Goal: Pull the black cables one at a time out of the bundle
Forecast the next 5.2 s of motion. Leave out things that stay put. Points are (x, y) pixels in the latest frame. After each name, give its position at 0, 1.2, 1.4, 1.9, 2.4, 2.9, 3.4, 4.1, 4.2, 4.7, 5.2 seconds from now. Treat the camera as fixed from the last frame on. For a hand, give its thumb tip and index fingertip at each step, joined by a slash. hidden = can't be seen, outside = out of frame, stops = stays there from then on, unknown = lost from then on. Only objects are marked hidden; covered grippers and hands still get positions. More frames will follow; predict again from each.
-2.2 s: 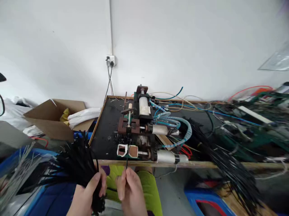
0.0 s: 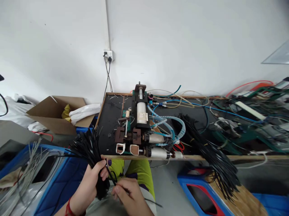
bundle of black cables: (92, 155) (94, 150) (94, 150) (90, 153) (93, 157) (106, 161) (93, 155) (88, 147) (86, 146) (87, 148) (90, 148)
single black cable: (113, 180) (128, 162) (127, 161) (125, 161) (146, 183) hidden hidden hidden hidden hidden hidden
single black cable: hidden hidden hidden hidden hidden (120, 158) (134, 155) (120, 172) (127, 164) (127, 160) (127, 159)
left hand: (108, 158)/(105, 162) (112, 153)/(110, 156) (109, 152)/(109, 154) (107, 156)/(105, 164) (108, 161)/(106, 165) (117, 167)/(112, 180) (109, 159)/(107, 164) (105, 150)/(104, 151) (103, 148)/(103, 148) (106, 151)/(104, 152) (109, 151)/(105, 153)
right hand: (115, 185)/(114, 199) (129, 159)/(129, 170) (128, 159)/(128, 170) (125, 160)/(121, 170) (143, 181)/(137, 190) (124, 167)/(122, 168) (132, 156)/(128, 164) (123, 169)/(120, 183) (127, 165)/(125, 178) (129, 160)/(127, 170) (129, 159)/(127, 169)

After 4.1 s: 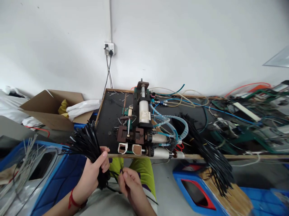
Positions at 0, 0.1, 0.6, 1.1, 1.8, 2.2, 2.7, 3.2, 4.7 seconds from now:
bundle of black cables: (89, 147) (87, 147) (88, 148) (91, 148) (91, 148) (93, 149) (91, 151) (93, 152) hidden
single black cable: (123, 172) (129, 165) (129, 160) (129, 159) (129, 160) (127, 168) (140, 185) (125, 188) hidden
left hand: (107, 150)/(106, 151) (105, 149)/(104, 148) (109, 151)/(105, 152) (111, 151)/(107, 153) (108, 151)/(107, 152) (109, 154)/(107, 157) (109, 156)/(106, 161) (110, 157)/(108, 161) unknown
right hand: (125, 170)/(122, 183) (130, 165)/(127, 178) (131, 160)/(130, 170) (131, 159)/(129, 169) (131, 159)/(128, 168) (129, 168)/(124, 180) (147, 179)/(147, 194) (125, 193)/(121, 182) (136, 175)/(137, 177)

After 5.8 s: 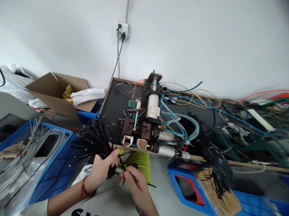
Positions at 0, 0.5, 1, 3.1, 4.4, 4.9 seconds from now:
bundle of black cables: (98, 147) (99, 146) (100, 146) (99, 150) (101, 137) (102, 137)
single black cable: (123, 167) (136, 155) (133, 152) hidden hidden hidden
single black cable: hidden hidden hidden (148, 158) (136, 155) (120, 161)
left hand: (118, 149)/(116, 154) (114, 151)/(117, 151) (115, 152)/(116, 160) (119, 153)/(115, 158) (120, 141)/(116, 148) (121, 142)/(114, 149)
right hand: (125, 171)/(120, 180) (137, 157)/(136, 167) (134, 153)/(132, 161) (150, 161)/(142, 171) (138, 154)/(140, 168) (123, 166)/(120, 176)

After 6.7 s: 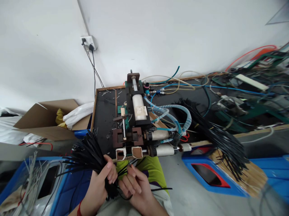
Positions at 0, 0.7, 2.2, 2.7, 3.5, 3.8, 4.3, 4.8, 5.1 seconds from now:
bundle of black cables: (92, 157) (90, 161) (89, 171) (85, 164) (81, 163) (87, 165) (92, 164) stops
single black cable: hidden hidden (129, 171) (118, 184) (132, 171) (131, 167) (129, 165) stops
left hand: (113, 160)/(109, 166) (110, 164)/(107, 166) (110, 170)/(112, 176) (108, 166)/(106, 170) (100, 168)/(102, 162) (110, 171)/(110, 168) (114, 172)/(113, 170) (109, 170)/(112, 165) (106, 168)/(110, 164)
right hand: (132, 165)/(134, 178) (131, 166)/(130, 178) (133, 169)/(128, 175) (123, 189)/(123, 196) (134, 175)/(133, 186) (133, 169)/(132, 178) (130, 166)/(128, 174) stops

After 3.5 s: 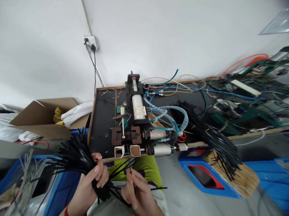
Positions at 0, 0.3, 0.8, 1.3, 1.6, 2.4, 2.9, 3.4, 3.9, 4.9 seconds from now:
bundle of black cables: (80, 159) (86, 161) (91, 160) (91, 158) (90, 158) (100, 167) (98, 167) (92, 162) (82, 158) (88, 153)
single black cable: (131, 169) (129, 164) (127, 162) (127, 162) (126, 161) hidden hidden hidden hidden hidden
single black cable: hidden hidden hidden hidden hidden hidden (129, 172) (117, 177) (129, 170) (114, 180)
left hand: (99, 164)/(101, 158) (109, 168)/(109, 165) (112, 168)/(112, 167) (107, 166)/(111, 162) (105, 164)/(108, 161) (118, 173)/(118, 175) (120, 180)/(117, 182) (111, 165)/(110, 172) (104, 158)/(103, 160) (108, 160)/(104, 171)
right hand: (132, 172)/(130, 183) (131, 166)/(129, 176) (129, 163)/(126, 171) (128, 163)/(125, 171) (127, 164)/(124, 170) (141, 186)/(140, 186) (130, 170)/(127, 173) (118, 180)/(120, 186) (130, 173)/(127, 185) (119, 187)/(118, 196)

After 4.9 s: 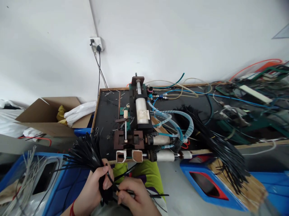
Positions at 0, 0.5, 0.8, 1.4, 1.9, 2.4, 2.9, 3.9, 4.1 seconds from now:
bundle of black cables: (89, 156) (89, 159) (92, 160) (90, 161) (90, 160) (87, 170) (91, 169) (93, 166) (88, 163)
single black cable: (114, 185) (133, 169) (131, 168) (128, 168) (127, 167) (128, 168) (131, 179) hidden hidden
single black cable: hidden hidden hidden hidden hidden hidden (110, 173) (120, 179) (117, 181)
left hand: (109, 164)/(105, 175) (110, 164)/(112, 167) (113, 166)/(112, 171) (111, 166)/(111, 171) (104, 168)/(107, 164) (107, 175)/(104, 180) (114, 176)/(110, 182) (113, 168)/(112, 169) (111, 163)/(109, 166)
right hand: (119, 193)/(118, 202) (135, 169)/(134, 180) (132, 168)/(132, 176) (129, 169)/(128, 177) (128, 169)/(127, 177) (128, 170)/(126, 176) (131, 183)/(133, 194) (120, 182)/(125, 195) (116, 186)/(118, 199)

